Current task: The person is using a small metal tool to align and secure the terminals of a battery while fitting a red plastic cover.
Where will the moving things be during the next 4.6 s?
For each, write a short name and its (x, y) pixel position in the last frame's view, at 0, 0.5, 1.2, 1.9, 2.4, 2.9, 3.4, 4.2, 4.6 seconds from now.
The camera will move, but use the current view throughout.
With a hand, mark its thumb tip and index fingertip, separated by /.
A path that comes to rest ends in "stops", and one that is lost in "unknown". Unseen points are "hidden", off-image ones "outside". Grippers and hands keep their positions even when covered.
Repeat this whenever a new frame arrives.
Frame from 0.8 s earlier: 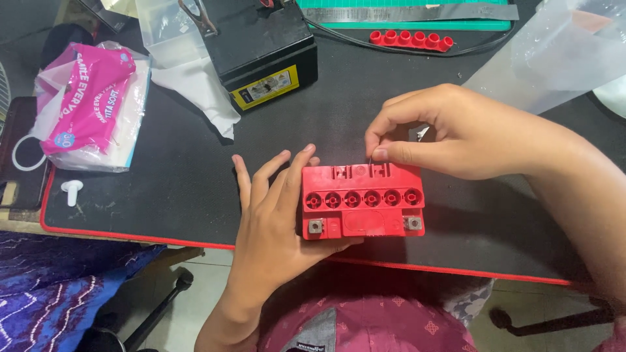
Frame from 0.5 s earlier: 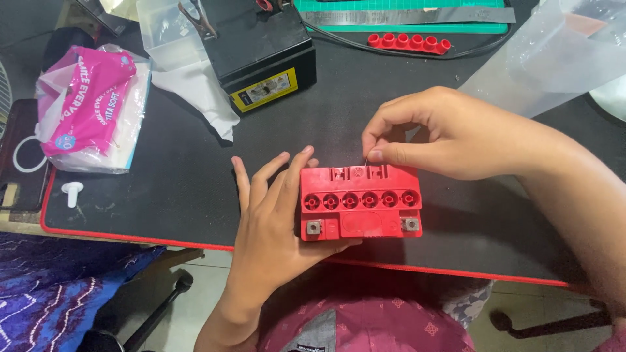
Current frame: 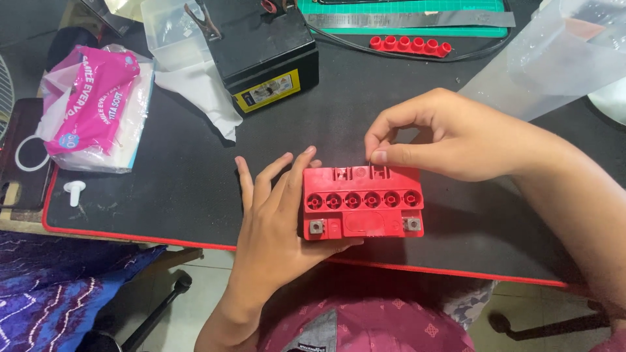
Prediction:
left hand: (362, 245)/(312, 154) (362, 244)/(312, 155) (362, 246)/(312, 155) (357, 252)/(316, 157) (151, 276)/(186, 264) (304, 306)/(300, 260) (283, 250)/(255, 197) (334, 251)/(298, 179) (330, 244)/(301, 178)
right hand: (373, 155)/(372, 167) (373, 151)/(372, 162) (376, 158)/(373, 167) (389, 153)/(382, 164) (380, 153)/(376, 160) (377, 154)/(371, 164) (379, 154)/(373, 165) (371, 155)/(367, 166) (375, 159)/(369, 171)

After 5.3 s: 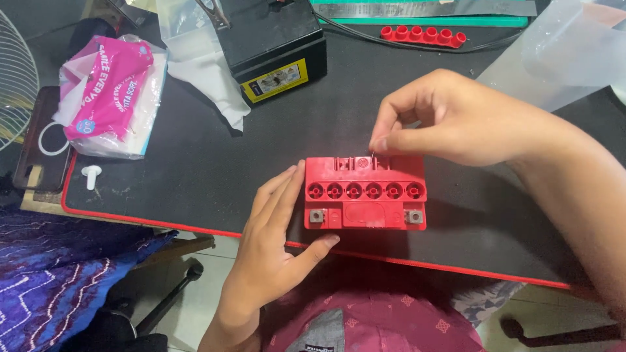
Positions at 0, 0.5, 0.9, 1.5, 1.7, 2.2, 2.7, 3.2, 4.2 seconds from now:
red battery with six round holes: (365, 193) (367, 192) (366, 207) (365, 208) (362, 207) (363, 209) (362, 208) (360, 206) (361, 194)
thin metal pin tool: (373, 156) (375, 140) (358, 168) (353, 168) (348, 169) (354, 172) hidden hidden (356, 162)
left hand: (333, 237)/(302, 169) (349, 242)/(301, 148) (346, 245)/(309, 167) (334, 246)/(306, 169) (329, 244)/(304, 170) (335, 244)/(306, 169) (333, 245)/(305, 170) (333, 238)/(303, 166) (348, 230)/(304, 154)
right hand: (376, 144)/(379, 158) (382, 130)/(383, 139) (369, 155)/(367, 160) (369, 161)/(366, 163) (363, 157)/(359, 160) (373, 165)/(367, 163) (370, 164)/(363, 159) (371, 168)/(362, 164) (378, 163)/(375, 154)

